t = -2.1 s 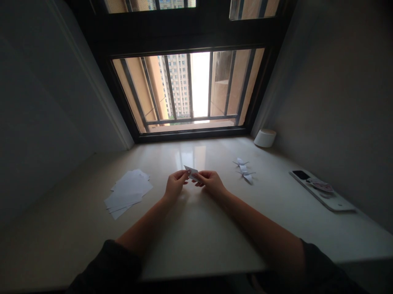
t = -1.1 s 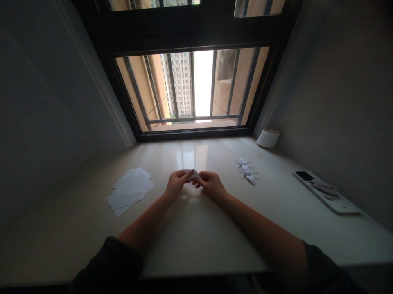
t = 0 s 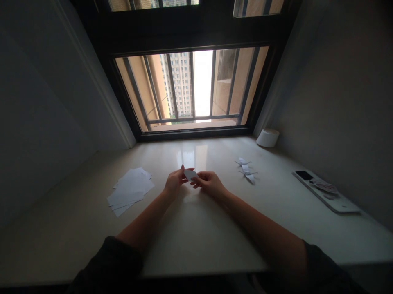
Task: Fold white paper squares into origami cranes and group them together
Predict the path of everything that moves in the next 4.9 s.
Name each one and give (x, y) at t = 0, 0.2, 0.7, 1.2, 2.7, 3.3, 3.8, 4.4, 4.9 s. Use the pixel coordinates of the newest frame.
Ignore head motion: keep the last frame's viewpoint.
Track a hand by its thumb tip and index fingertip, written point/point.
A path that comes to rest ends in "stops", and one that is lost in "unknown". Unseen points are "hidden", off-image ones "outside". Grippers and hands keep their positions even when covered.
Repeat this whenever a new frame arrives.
left hand: (184, 165)/(193, 169) (184, 164)/(191, 168) (187, 166)/(192, 165) (185, 165)/(188, 167) (189, 167)/(194, 170) (190, 169)/(192, 171) (190, 169)/(193, 171) (188, 168)/(190, 170) (190, 168)/(190, 161)
right hand: (193, 178)/(192, 180) (193, 178)/(191, 180) (196, 174)/(192, 174) (193, 178)/(190, 179) (195, 177)/(193, 169) (199, 172)/(198, 165) (196, 175)/(196, 170) (194, 180)/(194, 173) (196, 175)/(195, 173)

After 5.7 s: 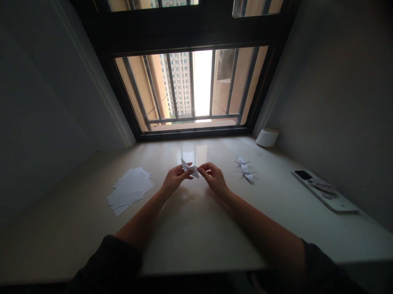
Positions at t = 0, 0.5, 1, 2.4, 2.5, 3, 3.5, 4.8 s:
left hand: (192, 171)/(193, 165) (193, 175)/(196, 169) (199, 180)/(199, 177) (191, 175)/(191, 166) (191, 176)/(192, 167) (193, 176)/(194, 168) (189, 174)/(193, 167) (194, 176)/(195, 172)
right hand: (199, 169)/(199, 171) (196, 176)/(196, 167) (199, 177)/(197, 175) (195, 178)/(196, 166) (196, 177)/(196, 167) (196, 175)/(197, 170) (197, 174)/(195, 169) (195, 177)/(194, 165)

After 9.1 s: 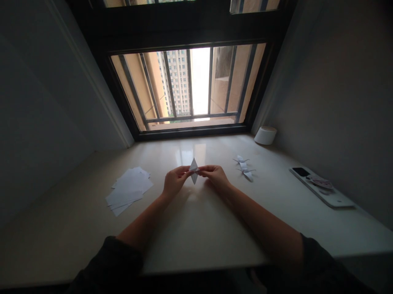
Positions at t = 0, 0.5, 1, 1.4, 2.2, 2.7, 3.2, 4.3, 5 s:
left hand: (193, 172)/(192, 167) (192, 173)/(190, 171) (193, 172)/(191, 166) (195, 174)/(194, 169) (191, 170)/(193, 171) (192, 171)/(194, 173) (192, 170)/(195, 171) (176, 162)/(183, 165) (193, 167)/(193, 170)
right hand: (198, 172)/(197, 169) (198, 171)/(198, 168) (198, 169)/(198, 165) (198, 170)/(196, 166) (195, 172)/(193, 169) (194, 175)/(197, 182) (192, 178)/(193, 183) (192, 178)/(195, 184) (192, 172)/(195, 180)

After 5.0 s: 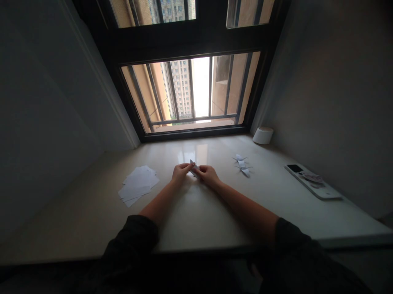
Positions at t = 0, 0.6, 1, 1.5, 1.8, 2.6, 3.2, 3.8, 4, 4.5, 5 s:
partly folded white paper crane: (193, 169) (194, 166) (194, 165) (197, 163) (198, 161) (204, 163) (208, 161) (206, 161) (207, 161) (208, 161) (201, 161)
left hand: (195, 164)/(195, 167) (194, 160)/(195, 160) (193, 159)/(195, 160) (195, 160)/(196, 161) (196, 161)/(198, 163) (202, 165)/(203, 167) (204, 167)/(204, 169) (204, 166)/(206, 168) (205, 166)/(206, 169) (204, 166)/(205, 170) (194, 161)/(195, 167)
right hand: (194, 168)/(197, 175) (192, 166)/(193, 171) (192, 166)/(193, 171) (200, 160)/(197, 166) (201, 158)/(199, 163) (204, 156)/(203, 158) (209, 154)/(208, 155) (207, 155)/(205, 157) (208, 154)/(206, 156) (209, 154)/(207, 156) (209, 153)/(206, 160)

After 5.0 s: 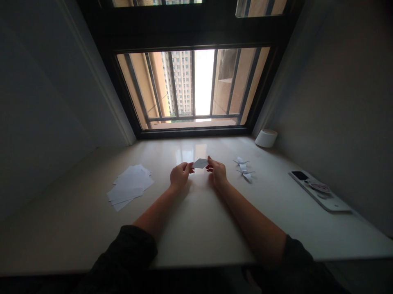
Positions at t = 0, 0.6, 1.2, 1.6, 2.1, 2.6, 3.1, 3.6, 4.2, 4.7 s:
left hand: (193, 163)/(193, 170) (190, 162)/(192, 168) (197, 167)/(196, 160) (196, 167)/(196, 162) (197, 167)/(196, 163) (195, 165)/(194, 162) (195, 165)/(191, 164) (194, 164)/(193, 159) stops
right hand: (209, 156)/(205, 163) (198, 169)/(197, 160) (199, 168)/(198, 158) (200, 167)/(197, 160) (200, 165)/(200, 163) (200, 164)/(200, 162) stops

